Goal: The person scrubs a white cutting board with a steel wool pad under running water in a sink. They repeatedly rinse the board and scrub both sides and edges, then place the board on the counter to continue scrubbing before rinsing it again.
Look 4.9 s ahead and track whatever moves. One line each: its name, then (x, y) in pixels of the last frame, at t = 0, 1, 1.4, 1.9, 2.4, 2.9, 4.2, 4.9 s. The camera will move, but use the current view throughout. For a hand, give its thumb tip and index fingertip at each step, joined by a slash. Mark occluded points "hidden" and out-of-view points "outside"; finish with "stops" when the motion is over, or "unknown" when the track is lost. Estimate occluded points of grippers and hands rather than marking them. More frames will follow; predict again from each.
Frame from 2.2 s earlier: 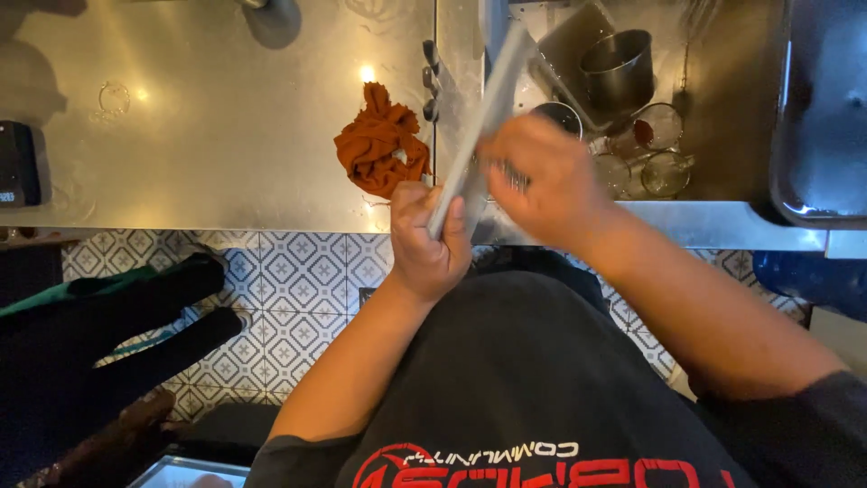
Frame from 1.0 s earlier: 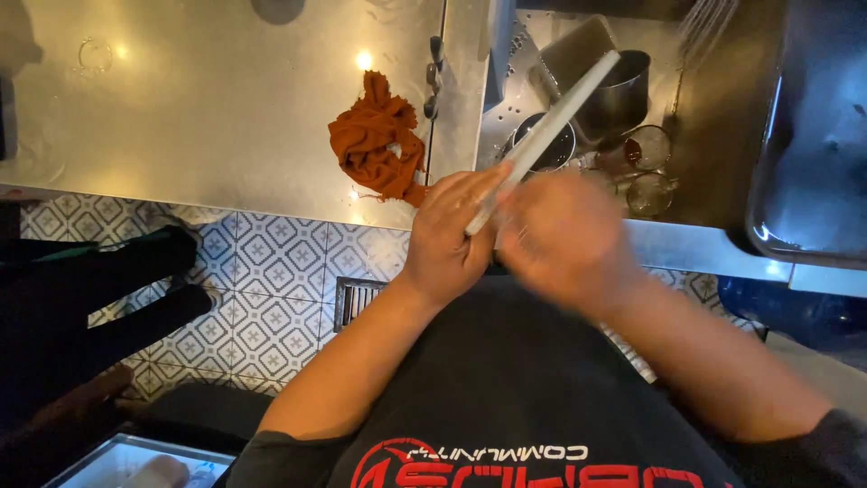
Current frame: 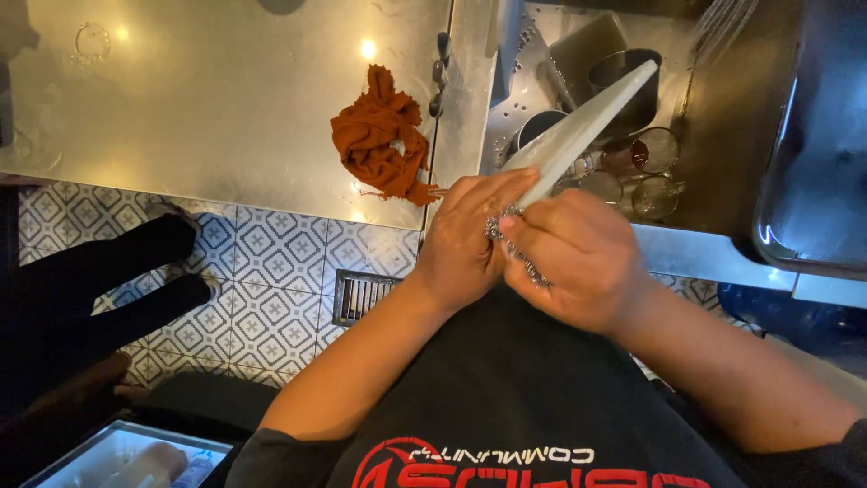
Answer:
white cutting board: (576, 136) (554, 125) (541, 143) (526, 148) (489, 133) (492, 122) (461, 181) (496, 164)
steel wool pad: (515, 247) (563, 199) (616, 121) (707, 19) (554, 130) (583, 81) (604, 141) (718, 17)
left hand: (525, 219)/(533, 177) (513, 196)/(524, 156) (507, 214)/(506, 180) (485, 210)/(489, 176) (454, 187)/(454, 154) (465, 183)/(457, 122) (431, 139)/(434, 120) (480, 176)/(476, 152)
right hand: (504, 248)/(507, 236) (525, 182)/(535, 173) (580, 110)/(592, 120) (684, 7)/(698, 30) (536, 132)/(543, 105) (557, 77)/(567, 67) (598, 163)/(603, 126) (721, 9)/(728, 8)

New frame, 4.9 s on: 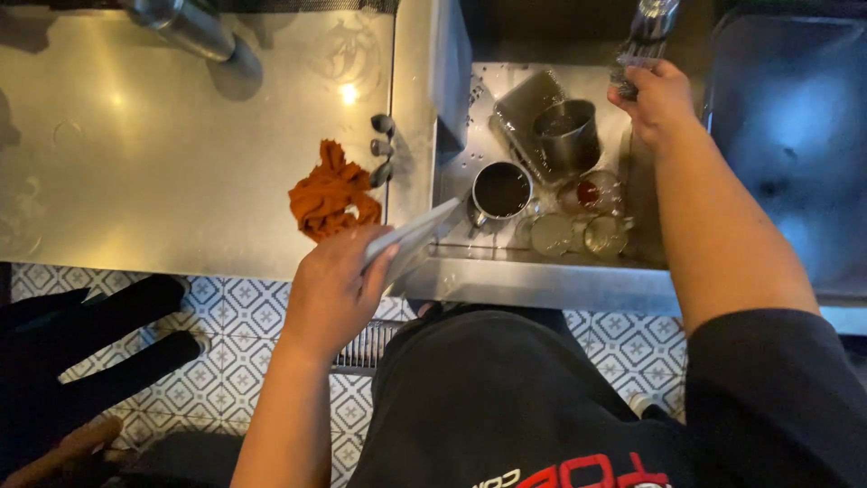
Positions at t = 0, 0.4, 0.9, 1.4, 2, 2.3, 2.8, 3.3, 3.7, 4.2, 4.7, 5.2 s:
white cutting board: (410, 241) (434, 204) (400, 207) (392, 236) (395, 212) (393, 203) (392, 204) (375, 220) (389, 265) (384, 284) (330, 280) (330, 275)
steel wool pad: (627, 77) (576, 14) outside (585, 66) (606, 51) (623, 53) (599, 30) (571, 2) (522, 189) (468, 261) (424, 286) hidden
left hand: (395, 254)/(393, 231) (425, 228)/(419, 202) (419, 200)/(411, 180) (421, 189)/(412, 169) (426, 182)/(418, 158) (422, 175)/(409, 156) (419, 179)/(406, 162) (420, 175)/(408, 151) (425, 218)/(414, 188) (403, 214)/(386, 186) (410, 293)/(374, 227) (406, 288)/(371, 219)
right hand: (628, 71)/(634, 70) outside outside (601, 57)/(595, 46) (618, 33)/(627, 35) (626, 33)/(635, 31) unknown

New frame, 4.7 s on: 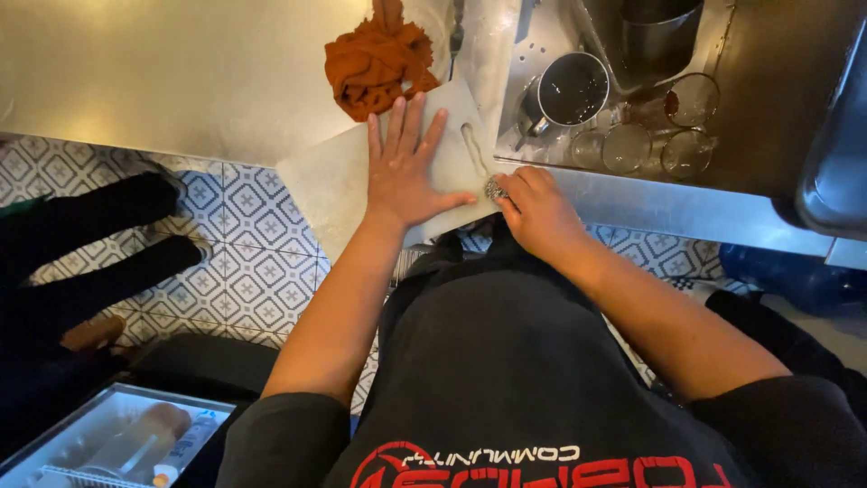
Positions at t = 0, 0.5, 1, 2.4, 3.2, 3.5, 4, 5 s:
white cutting board: (386, 174) (386, 168) (381, 162) (388, 165) (417, 144) (418, 141) (418, 139) (425, 141)
left hand: (479, 197)/(446, 109) (476, 190)/(443, 99) (472, 186)/(438, 94) (475, 185)/(438, 97) (477, 205)/(441, 86) stops
right hand: (502, 199)/(500, 176) (485, 139)/(496, 147) (493, 149)/(503, 160) (512, 187)/(522, 195) (498, 116)/(516, 134) (507, 124)/(513, 133) (517, 110)/(518, 123) (539, 103)/(549, 110)

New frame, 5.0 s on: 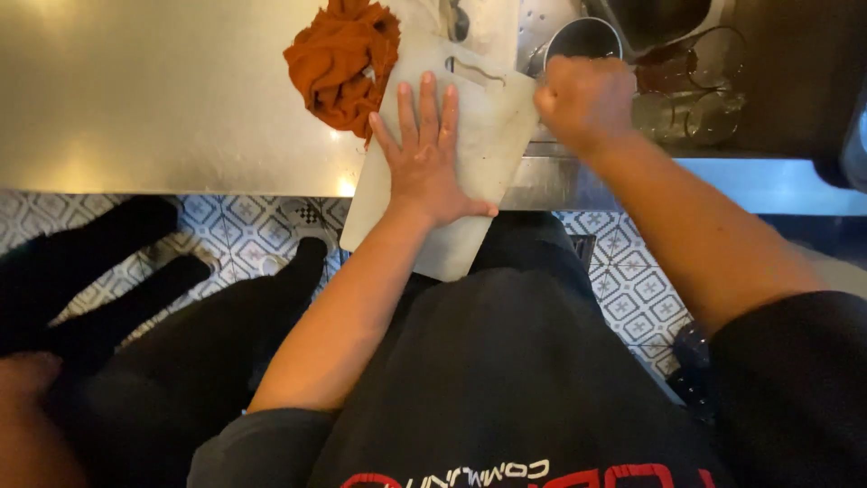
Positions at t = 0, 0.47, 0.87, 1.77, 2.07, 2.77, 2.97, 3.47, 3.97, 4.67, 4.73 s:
white cutting board: (440, 156) (446, 152) (447, 152) (443, 156) (445, 158) (458, 166) (463, 161) (447, 156) (457, 151) (535, 166) (553, 164)
steel wool pad: hidden hidden hidden hidden hidden hidden hidden hidden (594, 94) (605, 230) (625, 227)
orange cloth: (341, 65) (341, 65) (341, 65) (341, 65) (341, 65) (341, 65) (341, 65) (341, 65) (341, 65) (358, 95) (363, 96)
left hand: (497, 213)/(453, 86) (498, 211)/(451, 84) (499, 210)/(451, 84) (494, 204)/(449, 85) (498, 211)/(450, 88) (451, 247)/(414, 152) (452, 247)/(417, 147) (455, 235)/(417, 139) (466, 238)/(420, 150) (401, 146)/(365, 108) (410, 137)/(368, 98)
right hand: (557, 90)/(569, 98) (529, 123)/(539, 132) (504, 152)/(512, 161) (495, 154)/(490, 154) (504, 138)/(496, 146) (515, 109)/(524, 114) (483, 164)/(484, 165) (498, 116)/(501, 113) (589, 110)/(595, 118) (609, 228)/(596, 215) (624, 224)/(612, 210)

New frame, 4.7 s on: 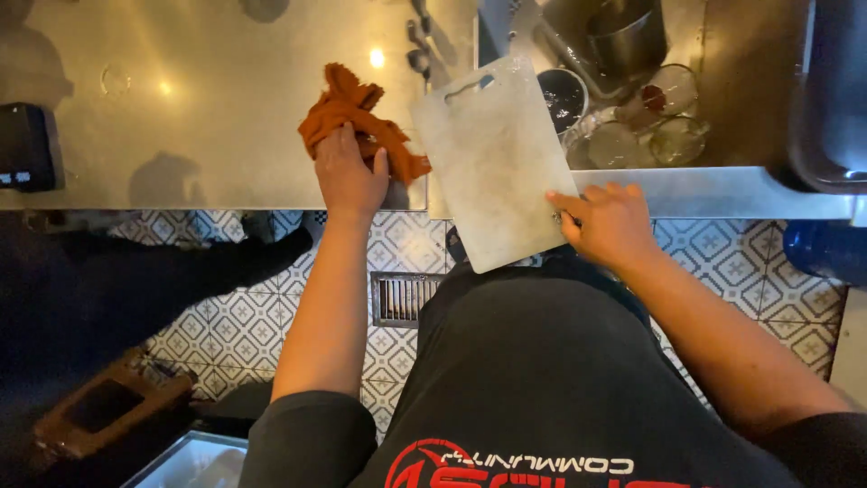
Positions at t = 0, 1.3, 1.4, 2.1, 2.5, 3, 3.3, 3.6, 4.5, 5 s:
white cutting board: (499, 165) (566, 193) (560, 191) (561, 133) (558, 135) (570, 135) (563, 132) (563, 140) stops
steel wool pad: (566, 217) (640, 139) (638, 145) (546, 148) (540, 135) (534, 119) (530, 109) hidden hidden hidden
left hand: (386, 149)/(355, 121) (520, 219)/(476, 175) (519, 224)/(489, 155) (511, 217)/(510, 118) (503, 219)/(516, 119) (507, 214)/(519, 118) (504, 216)/(519, 120) (500, 219)/(516, 122) (498, 223)/(510, 118) (499, 220)/(510, 120)
right hand: (564, 214)/(555, 203) (630, 137)/(656, 131) (618, 151)/(641, 143) (551, 150)/(554, 164) (548, 131)/(552, 145) (538, 115)/(548, 125) (537, 121)/(544, 133) (531, 141)/(541, 152) (527, 157)/(533, 166) (533, 123)/(542, 133)

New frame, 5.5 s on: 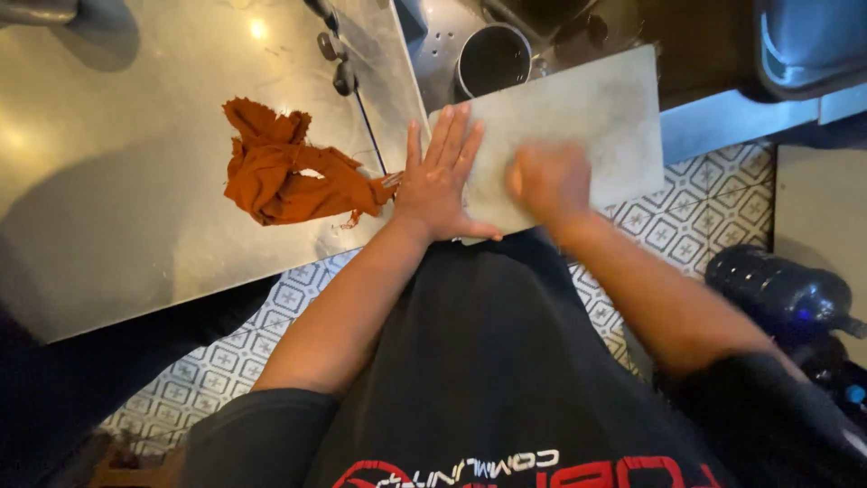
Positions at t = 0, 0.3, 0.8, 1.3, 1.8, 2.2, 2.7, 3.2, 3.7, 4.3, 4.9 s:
white cutting board: (545, 144) (549, 143) (557, 144) (561, 146) (559, 147) (557, 147) (555, 147) (558, 154) (560, 139) (573, 158) (620, 158)
steel wool pad: hidden hidden hidden hidden (512, 142) (683, 99) (609, 145) (615, 149) (617, 144) (627, 160) (694, 127)
orange cloth: (290, 168) (290, 168) (290, 168) (290, 168) (290, 168) (290, 168) (308, 165) (278, 171) (291, 173) stops
right hand: (520, 162)/(530, 171) (564, 133)/(557, 142) (578, 130)/(581, 136) (580, 89)/(595, 94) (529, 135)/(538, 147) (678, 91)/(698, 92) (593, 152)/(612, 128) (601, 157)/(616, 132) (606, 151)/(615, 124) (611, 163)/(626, 139) (690, 122)/(703, 109)

